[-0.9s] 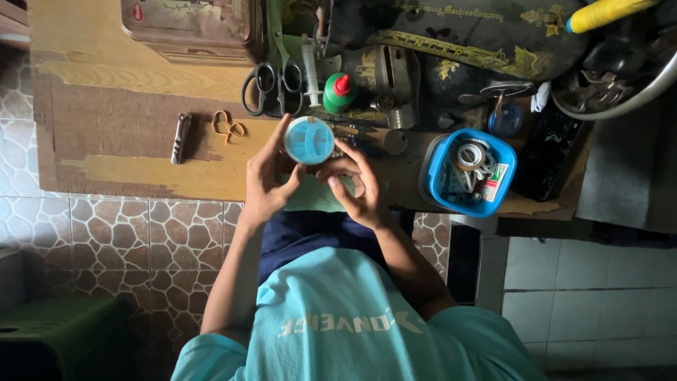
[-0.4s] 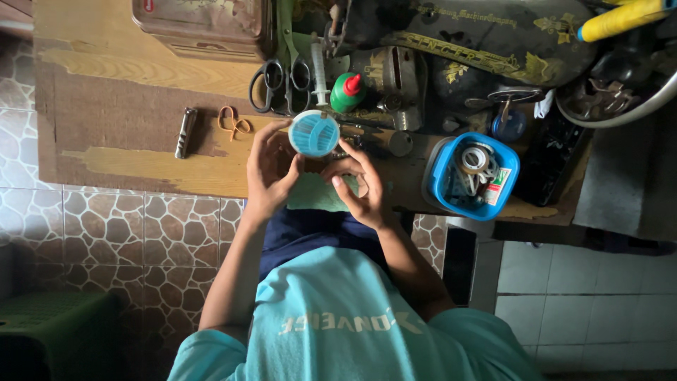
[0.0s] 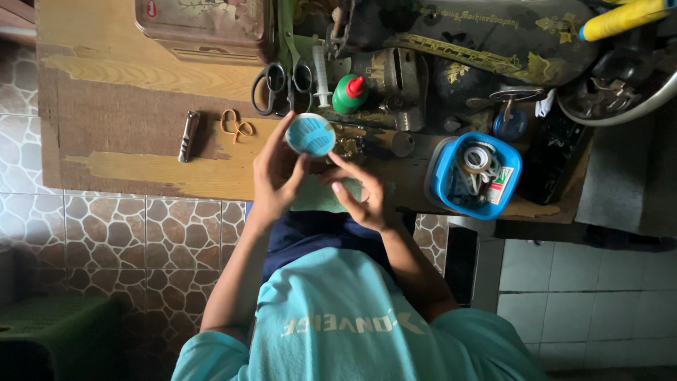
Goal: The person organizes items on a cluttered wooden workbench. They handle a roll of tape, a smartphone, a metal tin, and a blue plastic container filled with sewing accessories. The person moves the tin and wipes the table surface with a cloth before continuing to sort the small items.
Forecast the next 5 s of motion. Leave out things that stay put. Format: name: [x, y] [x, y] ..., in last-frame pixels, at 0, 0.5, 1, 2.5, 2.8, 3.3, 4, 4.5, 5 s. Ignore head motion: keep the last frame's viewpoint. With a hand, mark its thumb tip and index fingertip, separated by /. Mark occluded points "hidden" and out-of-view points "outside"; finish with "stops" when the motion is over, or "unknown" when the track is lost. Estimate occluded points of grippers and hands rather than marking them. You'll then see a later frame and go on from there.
round blue needle case: [310, 135] [304, 134] [311, 142] [330, 149] [329, 147] [320, 138] [326, 146] stops
left hand: [305, 158]/[291, 114] [320, 156]/[288, 110] [326, 169]/[295, 117] [327, 177]/[307, 124] [328, 175]/[308, 124] [318, 162]/[294, 114] [322, 177]/[301, 128] [319, 179]/[298, 134] [322, 179]/[302, 129]
right hand: [335, 186]/[332, 154] [329, 188]/[332, 143] [332, 184]/[357, 131] [346, 179]/[357, 138] [345, 178]/[358, 135] [343, 174]/[352, 133] [345, 175]/[357, 134] [338, 173]/[346, 139] [337, 171]/[348, 138]

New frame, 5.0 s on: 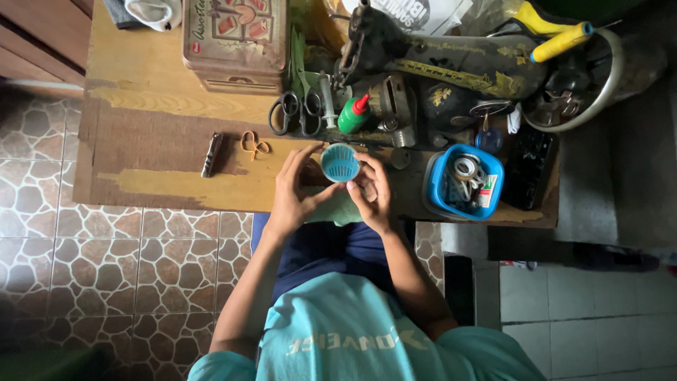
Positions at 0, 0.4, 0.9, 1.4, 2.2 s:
left hand: [338, 187]/[322, 144] [340, 188]/[325, 144] [344, 190]/[331, 144] stops
right hand: [349, 183]/[357, 154] [349, 184]/[363, 151] [350, 192]/[356, 158] [354, 190]/[361, 156] [353, 187]/[351, 168]

